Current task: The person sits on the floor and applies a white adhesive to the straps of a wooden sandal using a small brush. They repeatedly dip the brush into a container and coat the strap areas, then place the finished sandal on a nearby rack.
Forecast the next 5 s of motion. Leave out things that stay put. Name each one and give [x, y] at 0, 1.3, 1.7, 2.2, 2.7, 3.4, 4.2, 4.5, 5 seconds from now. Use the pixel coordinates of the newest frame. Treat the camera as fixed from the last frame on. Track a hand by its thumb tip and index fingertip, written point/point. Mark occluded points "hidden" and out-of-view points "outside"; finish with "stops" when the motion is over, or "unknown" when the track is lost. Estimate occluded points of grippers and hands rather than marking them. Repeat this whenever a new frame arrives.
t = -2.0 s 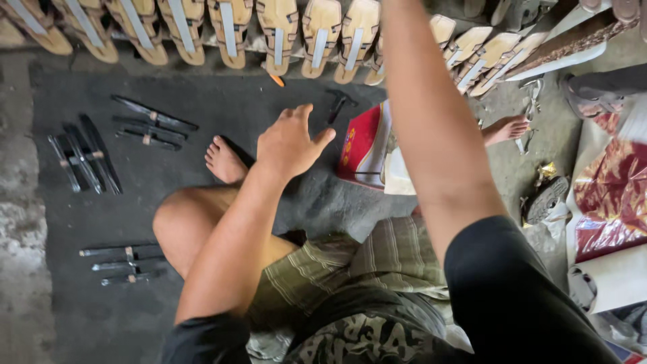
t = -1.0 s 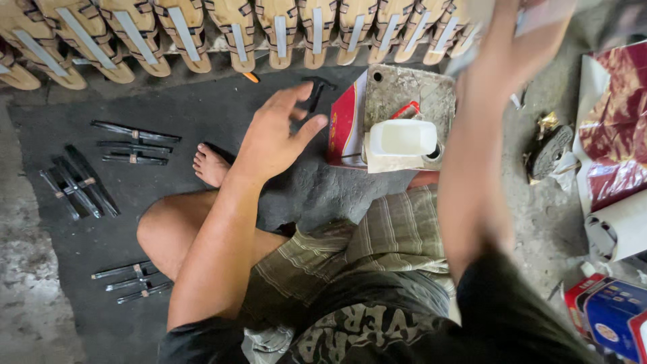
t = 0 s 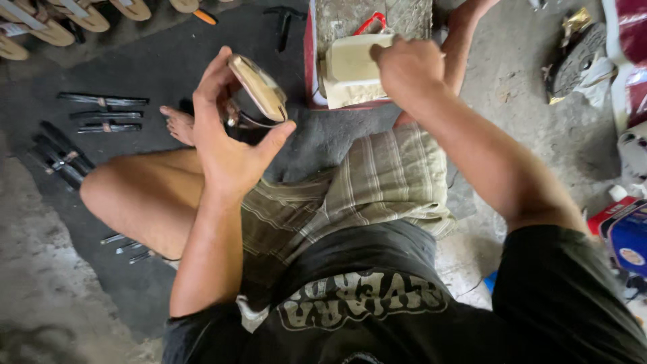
wooden sandal with tan straps: [258, 91] [315, 105] [319, 112] [333, 125] [327, 137] [330, 160] [322, 173] [311, 175] [323, 182]
white and blue toothbrush: hidden [371, 139] [372, 145] [380, 146] [367, 168] [374, 129] [366, 133] [362, 144] [376, 121]
left hand: [295, 124]/[226, 65] [333, 170]/[317, 147] [339, 169]/[321, 135] [340, 181]/[332, 142] [337, 184]/[309, 121] [327, 182]/[324, 115] [308, 143]/[314, 91] [289, 133]/[298, 82] [305, 142]/[321, 93]
right hand: [393, 63]/[379, 50] [379, 142]/[378, 135] [377, 148]/[376, 139] [388, 146]/[389, 136] [369, 170]/[371, 162] [378, 135]/[383, 125] [370, 136]/[374, 127] [366, 143]/[367, 137] [383, 121]/[383, 109]

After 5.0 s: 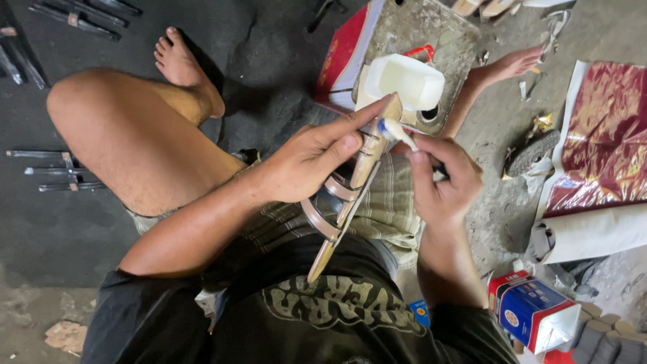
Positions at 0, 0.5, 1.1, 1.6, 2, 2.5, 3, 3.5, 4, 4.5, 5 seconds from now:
wooden sandal with tan straps: [354, 186] [344, 177] [348, 130] [365, 155] [369, 177] [367, 165] [366, 155] [364, 138] [363, 144] [328, 101] [379, 63]
white and blue toothbrush: [411, 145] [399, 133] [459, 89] [441, 140] [411, 138] [402, 157] [401, 163] [406, 167] [400, 164] [410, 185] [422, 158]
left hand: [357, 142]/[381, 99] [330, 105]/[363, 86] [333, 86]/[335, 53] [358, 153]/[360, 68] [366, 174]/[378, 90] [363, 162]/[363, 81] [362, 154]/[353, 77] [361, 153]/[343, 73] [354, 173]/[339, 85] [320, 122]/[269, 28] [330, 119]/[361, 86]
right hand: [418, 147]/[423, 136] [406, 139]/[407, 126] [416, 75]/[419, 76] [445, 140]/[447, 131] [414, 143]/[421, 134] [405, 159]/[409, 152] [404, 166]/[410, 159] [412, 168]/[417, 160] [405, 166]/[410, 158] [408, 196]/[400, 182] [389, 162]/[379, 143]

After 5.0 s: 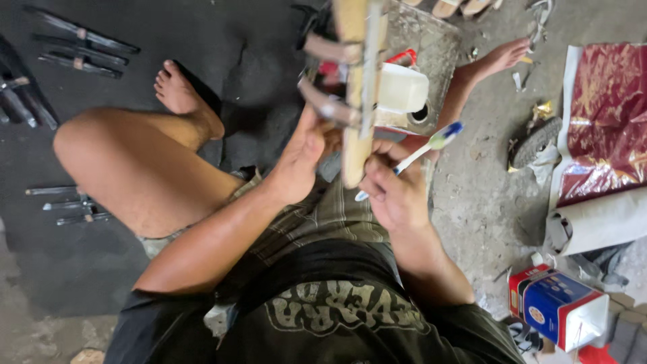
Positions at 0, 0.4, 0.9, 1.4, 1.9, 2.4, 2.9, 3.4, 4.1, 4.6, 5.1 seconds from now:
wooden sandal with tan straps: [356, 76] [342, 87] [344, 90] [345, 91] [342, 94] [336, 91] [335, 92] [316, 87] [348, 125] [314, 104] [324, 96]
white and blue toothbrush: [409, 161] [387, 134] [371, 139] [381, 131] [380, 138] [362, 161] [362, 166] [380, 198] [382, 184] [427, 94] [442, 96]
left hand: [311, 134]/[341, 99] [300, 120]/[348, 113] [314, 130]/[353, 119] [320, 132]/[356, 125] [317, 129]/[354, 116] [307, 121]/[346, 104] [310, 123]/[345, 110] [284, 101]/[333, 106] [342, 146]/[336, 108] [331, 135]/[296, 78] [327, 131]/[303, 104]
right hand: [378, 168]/[367, 151] [394, 137]/[400, 127] [378, 143]/[378, 134] [388, 131]/[391, 126] [388, 140]/[388, 130] [373, 160]/[370, 153] [370, 166]/[367, 157] [339, 205]/[359, 173] [357, 157]/[382, 152] [425, 106]/[433, 95] [410, 102]/[408, 93]

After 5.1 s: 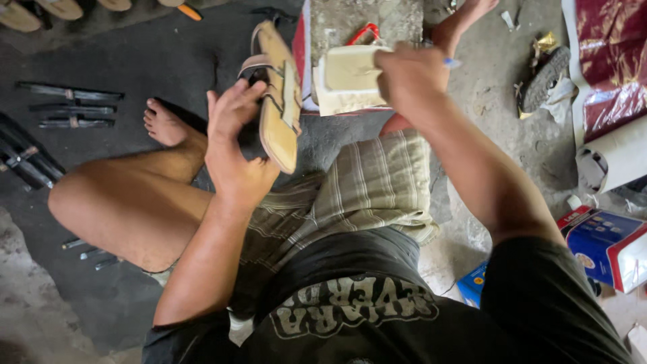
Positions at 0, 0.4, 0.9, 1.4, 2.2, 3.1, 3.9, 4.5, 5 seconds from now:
wooden sandal with tan straps: [275, 96] [294, 95] [295, 102] [287, 96] [313, 129] [313, 153] [301, 159] [308, 163] [305, 152]
white and blue toothbrush: [414, 61] [379, 139] [341, 161] [347, 167] [352, 147] [354, 117] [349, 135] [355, 139] [379, 169]
left hand: [291, 130]/[254, 110] [304, 150]/[283, 153] [304, 152]/[299, 154] [301, 143]/[297, 129] [325, 163]/[301, 112] [313, 168]/[296, 98] [297, 148]/[280, 92] [301, 148]/[291, 92] [287, 136]/[272, 88]
right hand: [382, 76]/[379, 67] [378, 148]/[374, 136] [344, 165]/[340, 155] [347, 173]/[347, 163] [352, 153]/[353, 142] [354, 125]/[357, 109] [349, 140]/[351, 129] [357, 141]/[359, 132] [377, 169]/[375, 162]

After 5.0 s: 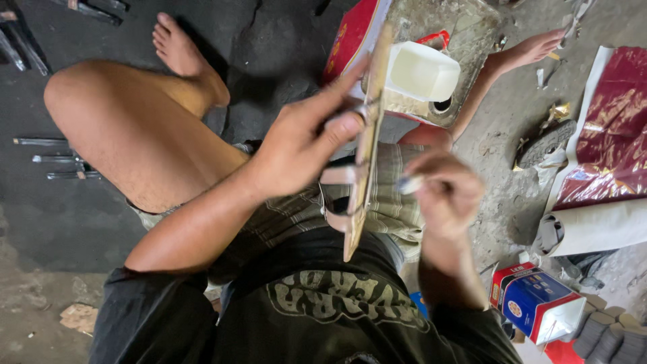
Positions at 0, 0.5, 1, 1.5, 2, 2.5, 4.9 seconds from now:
wooden sandal with tan straps: [364, 144] [364, 157] [373, 150] [370, 141] [373, 143] [371, 144] hidden
white and blue toothbrush: [420, 183] [470, 89] [449, 155] [404, 177] [411, 172] [403, 193] hidden
left hand: [355, 122]/[355, 65] [329, 114]/[374, 90] [357, 161]/[366, 71] [361, 163]/[361, 64] [366, 168]/[367, 65] [367, 161]/[360, 65] [305, 51]/[341, 72]
right hand: [417, 182]/[418, 174] [432, 84]/[433, 78] [447, 157]/[448, 144] [407, 180]/[410, 171] [412, 174]/[417, 167] [407, 192]/[409, 186] unknown

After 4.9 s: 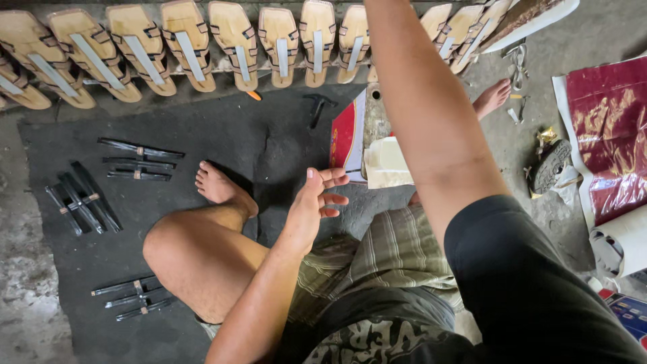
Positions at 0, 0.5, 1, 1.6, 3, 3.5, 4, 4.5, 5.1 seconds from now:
white and blue toothbrush: hidden hidden hidden [410, 193] [408, 211] [404, 224] [410, 228] [412, 239] [420, 221]
wooden sandal with tan straps: hidden hidden [558, 43] [331, 194] [373, 190] [372, 188] [379, 200] [382, 210] [388, 215]
left hand: [310, 170]/[341, 173] [310, 172]/[342, 175] [322, 176]/[337, 165] [312, 213]/[307, 151] [377, 241]/[378, 214] [378, 237]/[374, 210] [387, 243]/[374, 204] [390, 250]/[371, 196] [393, 259]/[377, 190]

